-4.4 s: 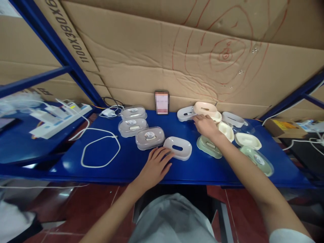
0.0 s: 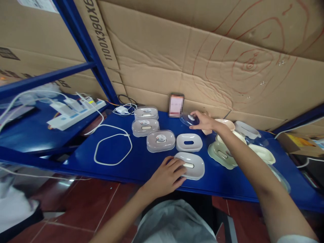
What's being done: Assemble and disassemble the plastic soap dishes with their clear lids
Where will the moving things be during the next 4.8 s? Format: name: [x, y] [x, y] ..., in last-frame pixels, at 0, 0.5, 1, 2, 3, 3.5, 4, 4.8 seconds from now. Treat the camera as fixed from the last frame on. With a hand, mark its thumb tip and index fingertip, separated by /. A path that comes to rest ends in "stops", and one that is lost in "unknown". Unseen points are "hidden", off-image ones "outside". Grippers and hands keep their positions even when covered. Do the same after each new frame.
gray slotted soap tray: [189, 165] [191, 166] [191, 170] [147, 160] [139, 165] [128, 160] [127, 155] [127, 155]
gray slotted soap tray: [189, 142] [189, 142] [189, 142] [189, 142] [187, 158] [186, 159] [188, 155] [197, 170]
cream soap dish base: [239, 137] [239, 137] [239, 137] [239, 137] [240, 142] [235, 138] [209, 180] hidden
clear lid with sticker: [189, 119] [192, 162] [191, 167] [147, 158] [138, 162] [128, 157] [126, 152] [126, 152]
left hand: [185, 178]/[188, 173] [184, 177]/[186, 155] [185, 181]/[190, 163] [139, 171]/[138, 155] [178, 171]/[186, 168] [142, 164]/[145, 157] [180, 167]/[183, 160] [187, 182]/[190, 177]
right hand: [190, 128]/[191, 115] [196, 174]/[193, 153] [194, 182]/[191, 164] [218, 138]/[213, 133] [232, 131]/[234, 130] [232, 149]/[232, 143] [225, 196]/[215, 185] [208, 176]/[201, 162]

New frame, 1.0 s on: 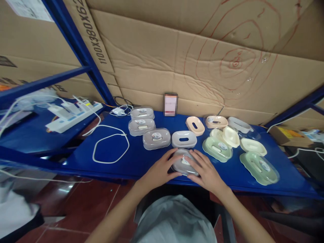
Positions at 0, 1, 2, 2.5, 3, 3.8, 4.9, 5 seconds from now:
gray slotted soap tray: [185, 163] [143, 157] [135, 160] [124, 157] [123, 152] stops
gray slotted soap tray: [184, 139] [184, 139] [181, 153] [180, 154] [182, 150] [191, 164] [186, 165] [186, 167]
cream soap dish base: [231, 136] [231, 136] [231, 136] [224, 131] [200, 171] hidden hidden hidden
clear lid with sticker: [186, 161] [143, 155] [134, 158] [124, 154] [123, 150] stops
clear lid with sticker: [213, 120] [213, 120] [213, 120] [213, 120] [213, 120] [213, 120] [210, 125] [201, 146]
left hand: [180, 174]/[184, 157] [136, 167]/[134, 152] [173, 165]/[181, 162] [138, 161]/[141, 153] [175, 161]/[177, 155] [182, 176]/[185, 171] [179, 176]/[178, 169] [180, 177]/[177, 164]
right hand: [189, 175]/[185, 158] [210, 132]/[206, 129] [224, 126]/[227, 125] [224, 142]/[224, 137] [218, 186]/[208, 176] [202, 168]/[194, 155] [210, 132]/[210, 125] [206, 154]/[204, 142]

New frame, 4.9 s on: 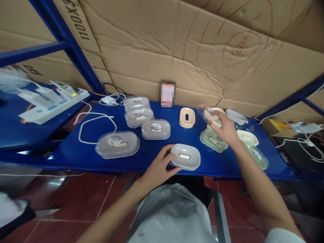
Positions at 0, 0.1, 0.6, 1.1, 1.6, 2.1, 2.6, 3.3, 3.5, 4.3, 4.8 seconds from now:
gray slotted soap tray: [185, 157] [184, 158] [184, 160] [185, 153] [182, 134] stops
peach slotted soap tray: [187, 117] [187, 117] [187, 117] [187, 117] [187, 117] [187, 117] [187, 117] [187, 117] [187, 117] [196, 127] [184, 161]
cream soap dish base: [218, 127] [218, 127] [218, 127] [218, 127] [215, 126] [218, 129] [220, 137] [199, 160] [183, 160] [178, 163] [168, 164]
clear lid with sticker: [209, 117] [200, 137] [185, 157] [186, 150] [182, 131] stops
green soap dish with clear lid: [213, 140] [213, 140] [213, 140] [213, 140] [213, 140] [208, 139] [205, 122] stops
left hand: [178, 167]/[177, 160] [178, 168]/[176, 156] [180, 170]/[179, 149] [176, 162]/[178, 147] [175, 162]/[180, 155] [179, 167]/[184, 164] [192, 177]/[196, 174] [193, 171]/[197, 167] [175, 170]/[180, 167] [166, 172]/[172, 164] [167, 172]/[172, 155]
right hand: [208, 124]/[209, 116] [204, 145]/[202, 133] [189, 174]/[183, 161] [187, 166]/[184, 152] [217, 127]/[213, 120] [222, 143]/[220, 139] [217, 143]/[216, 141] [218, 153]/[215, 142] [220, 137]/[219, 128] [210, 144]/[206, 138] [185, 181]/[184, 171]

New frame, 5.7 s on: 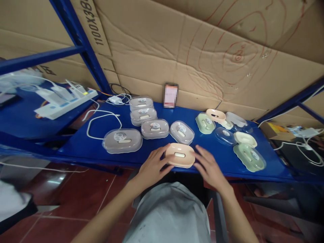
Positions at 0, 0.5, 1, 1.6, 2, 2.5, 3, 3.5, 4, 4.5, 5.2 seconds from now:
peach slotted soap tray: [180, 155] [181, 154] [177, 156] [179, 155] [180, 154] [179, 154] [185, 144] [186, 132] stops
peach slotted soap tray: [216, 115] [216, 115] [216, 115] [216, 115] [216, 115] [216, 115] [216, 115] [217, 131] [184, 152] [182, 145] [186, 153]
cream soap dish base: [227, 124] [227, 124] [227, 124] [227, 124] [227, 124] [227, 124] [227, 124] [227, 124] [222, 119] [216, 146] [187, 163]
clear lid with sticker: [226, 136] [216, 147] [178, 153] [180, 152] [181, 152] [180, 151] [185, 140] [186, 129] stops
left hand: [171, 164]/[174, 157] [169, 163]/[172, 149] [170, 165]/[171, 146] [170, 165]/[173, 148] [172, 164]/[173, 148] [170, 163]/[171, 148] [176, 151]/[180, 143] [183, 154]/[188, 141] [178, 164]/[182, 159] [174, 159]/[179, 151] [182, 168]/[185, 159]
right hand: [199, 161]/[195, 149] [213, 155]/[217, 145] [180, 167]/[175, 152] [180, 167]/[179, 151] [180, 167]/[182, 149] [179, 168]/[178, 151] [216, 124]/[215, 117] [216, 141]/[215, 136] [219, 123]/[221, 120] [219, 148]/[217, 147] [196, 163]/[195, 148]

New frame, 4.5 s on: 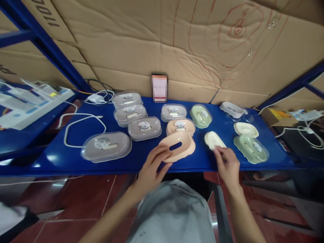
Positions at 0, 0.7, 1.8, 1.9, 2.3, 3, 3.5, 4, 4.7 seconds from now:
peach slotted soap tray: [177, 146] [182, 153] [178, 152] [179, 152] [179, 152] [179, 155] [179, 158] [178, 158] [213, 147]
cream soap dish base: [215, 142] [183, 166] hidden hidden hidden hidden hidden hidden hidden
clear lid with sticker: [233, 117] [233, 117] [233, 117] [233, 117] [226, 119] [219, 129] [180, 156] [179, 156] [214, 145]
left hand: [169, 163]/[173, 154] [179, 170]/[182, 160] [169, 164]/[174, 159] [169, 164]/[174, 159] [169, 165]/[174, 161] [170, 167]/[172, 163] [173, 169]/[170, 147] [172, 170]/[170, 148] [169, 167]/[174, 152]
right hand: [219, 144]/[216, 142] [194, 163]/[192, 147] [240, 119]/[244, 119] [237, 122]/[240, 121] [215, 122]/[223, 118] [212, 133]/[219, 128] [187, 172]/[179, 162] [185, 172]/[176, 162] [212, 158]/[215, 145]

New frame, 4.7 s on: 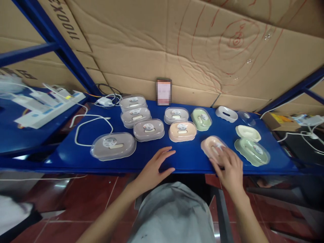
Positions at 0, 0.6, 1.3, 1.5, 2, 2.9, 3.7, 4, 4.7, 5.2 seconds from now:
peach slotted soap tray: [214, 149] [217, 123] stops
cream soap dish base: [248, 133] [248, 133] [248, 133] [248, 133] [242, 138] [181, 153] hidden hidden hidden hidden
clear lid with sticker: [215, 146] [218, 120] stops
clear lid with sticker: [247, 119] [247, 119] [247, 119] [247, 119] [247, 119] [247, 119] [247, 119] [245, 117] [236, 145] [180, 155]
green soap dish with clear lid: [253, 152] [253, 152] [257, 153] [272, 154] [277, 148] stops
gray slotted soap tray: [227, 114] [227, 114] [227, 114] [227, 114] [227, 114] [230, 117] [180, 153] [182, 154] [182, 157] [181, 158]
left hand: [171, 168]/[176, 152] [171, 166]/[176, 160] [172, 167]/[177, 161] [172, 166]/[177, 161] [172, 166]/[177, 161] [170, 167]/[178, 164] [171, 166]/[175, 156] [173, 167]/[176, 157] [172, 170]/[176, 155] [172, 169]/[172, 148]
right hand: [213, 160]/[216, 147] [216, 140]/[216, 134] [252, 158]/[258, 151] [266, 156]/[271, 150] [238, 144]/[237, 141] [231, 121]/[232, 119] [190, 167]/[173, 161] [239, 125]/[237, 117] [233, 149]/[235, 143] [184, 171]/[179, 162]

